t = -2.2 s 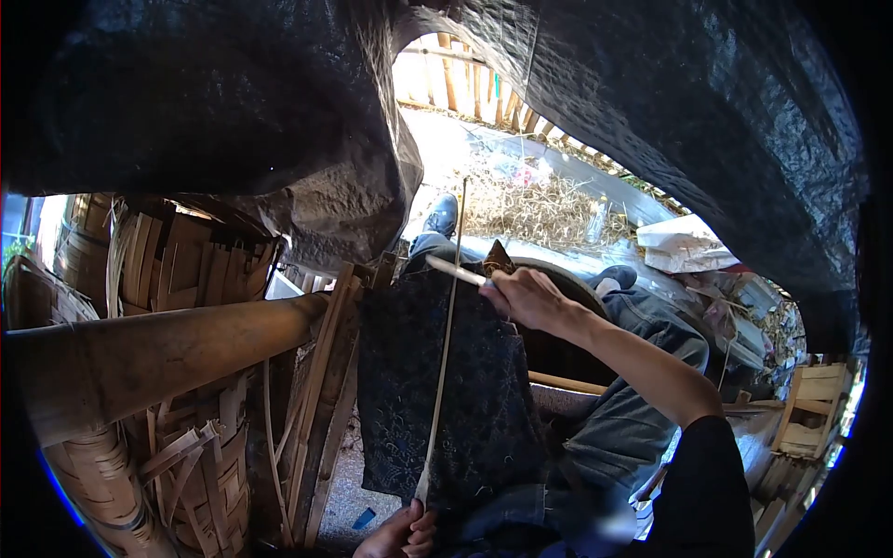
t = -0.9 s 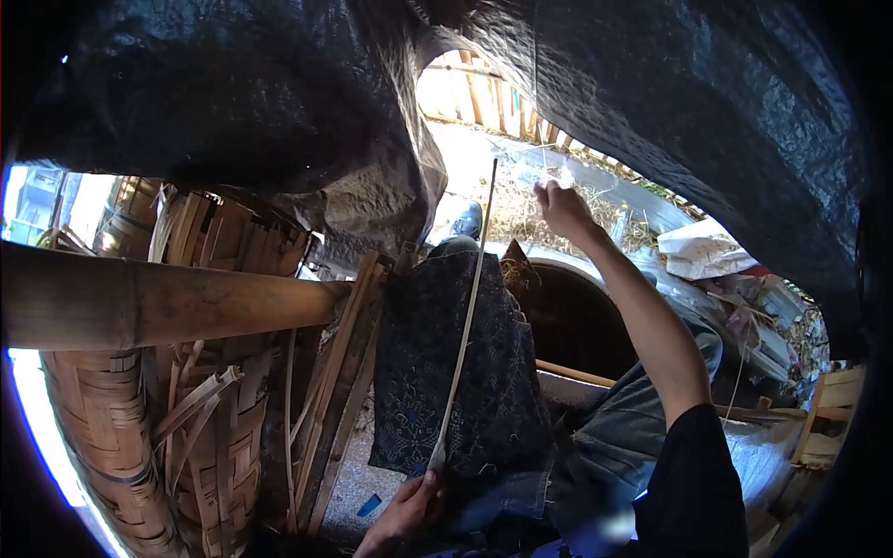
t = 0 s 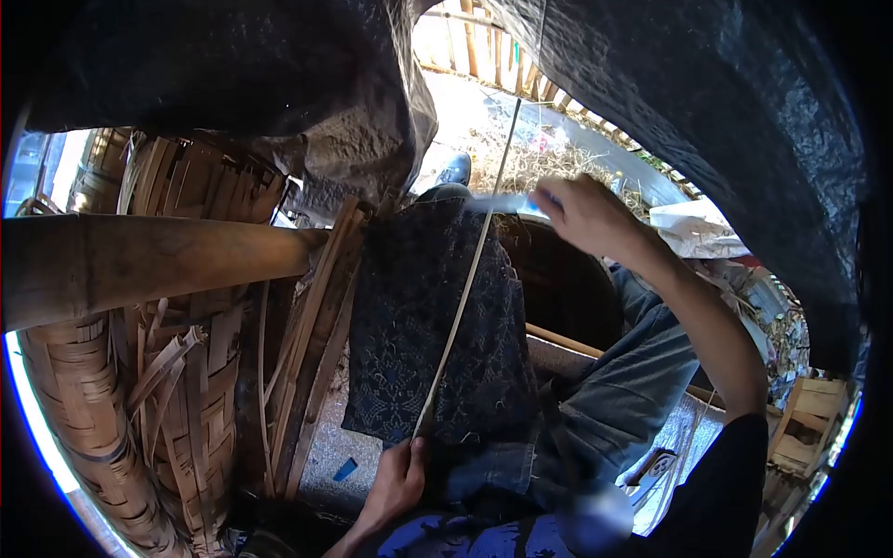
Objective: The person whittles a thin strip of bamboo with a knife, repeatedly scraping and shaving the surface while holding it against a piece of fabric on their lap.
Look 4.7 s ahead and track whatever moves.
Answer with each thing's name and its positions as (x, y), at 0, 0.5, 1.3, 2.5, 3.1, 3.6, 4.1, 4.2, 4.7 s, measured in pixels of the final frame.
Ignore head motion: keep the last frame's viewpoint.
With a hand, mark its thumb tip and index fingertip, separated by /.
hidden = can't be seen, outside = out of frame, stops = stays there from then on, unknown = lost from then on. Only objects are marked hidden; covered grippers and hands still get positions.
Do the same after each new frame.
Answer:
thin bamboo strip: (469, 286) (482, 286) (493, 310) (492, 329) (452, 319) (456, 315) (451, 323) (453, 320) (448, 326)
knife with blue handle: (522, 202) (527, 286) (555, 258) (514, 346) (509, 308) (532, 255) (501, 313) (506, 296) (477, 357)
left hand: (420, 438)/(422, 462) (426, 439)/(424, 458) (436, 440)/(428, 457) (433, 436)/(422, 452) (416, 397)/(404, 412) stops
right hand: (536, 199)/(544, 205) (535, 277)/(544, 283) (566, 264)/(579, 284) (530, 339)/(542, 347) (516, 311)/(535, 327) (543, 261)/(547, 280) (510, 316)/(527, 335) (519, 299)/(535, 316) (484, 358)/(513, 372)

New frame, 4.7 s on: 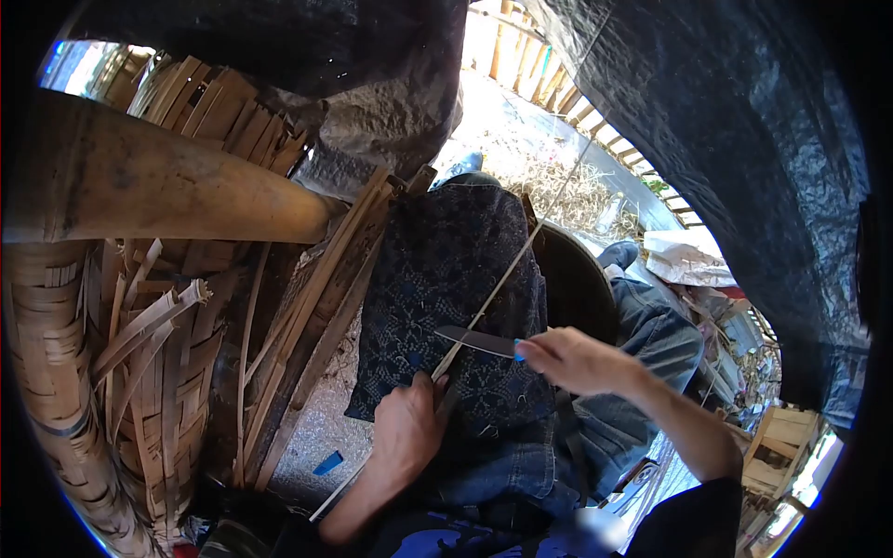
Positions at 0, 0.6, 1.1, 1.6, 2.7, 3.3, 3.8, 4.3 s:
thin bamboo strip: (480, 314) (484, 310) (486, 301) (476, 302) (476, 296) (468, 295) stops
knife with blue handle: (509, 349) (561, 263) (514, 313) (559, 259) (563, 205) (492, 365) (499, 265) (512, 279)
left hand: (444, 381)/(425, 399) (442, 381)/(425, 398) (438, 387)/(436, 421) (436, 385)/(434, 420) (424, 407)/(423, 440) (413, 389)/(410, 428) (412, 391)/(405, 428) (404, 400)/(397, 435)
right hand: (520, 349)/(542, 366) (567, 269)/(578, 284) (508, 325)/(530, 320) (554, 271)/(568, 268) (559, 208)/(569, 217) (494, 377)/(524, 369) (495, 278)/(524, 288) (507, 292)/(535, 300)

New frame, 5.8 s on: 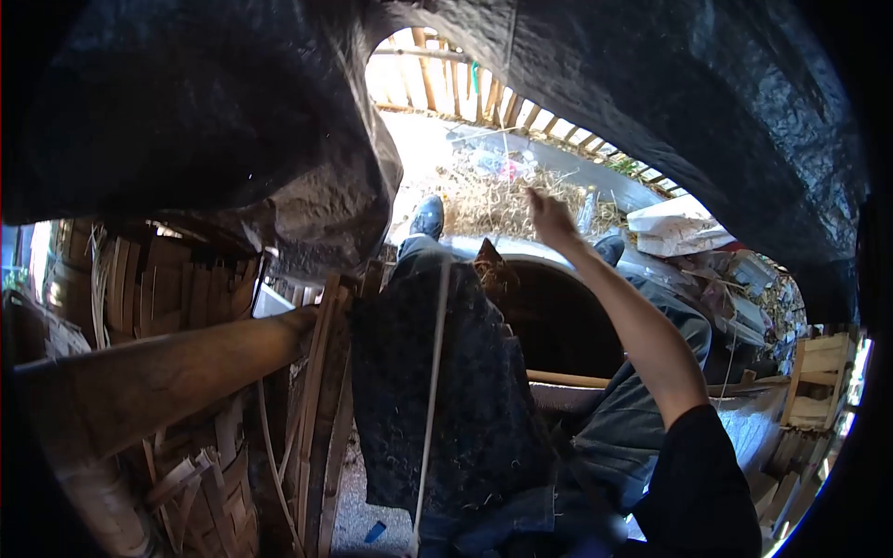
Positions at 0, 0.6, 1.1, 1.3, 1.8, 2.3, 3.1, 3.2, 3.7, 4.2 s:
thin bamboo strip: (434, 384) (441, 369) (440, 381) (441, 380) (443, 390) (441, 395) (442, 381) (442, 381) (447, 368) (449, 363)
knife with blue handle: (532, 198) (474, 464) (476, 391) (477, 374) (512, 187) (480, 409) (467, 229) (474, 187) (493, 319) (513, 170)
left hand: (400, 549)/outside (430, 511)/(443, 534) (437, 518)/(446, 538) (430, 527)/(436, 551) (414, 548)/outside (413, 504)/(414, 532) (420, 537)/(416, 556) (417, 535)/(418, 553) (436, 515)/(444, 539) (428, 522)/(440, 538)
right hand: (532, 190)/(536, 217) (479, 480)/(510, 464) (477, 405)/(510, 399) (479, 382)/(510, 378) (514, 195)/(513, 205) (484, 417)/(510, 408) (461, 225)/(486, 239) (469, 190)/(487, 210) (495, 326)/(517, 328) (509, 176)/(516, 203)

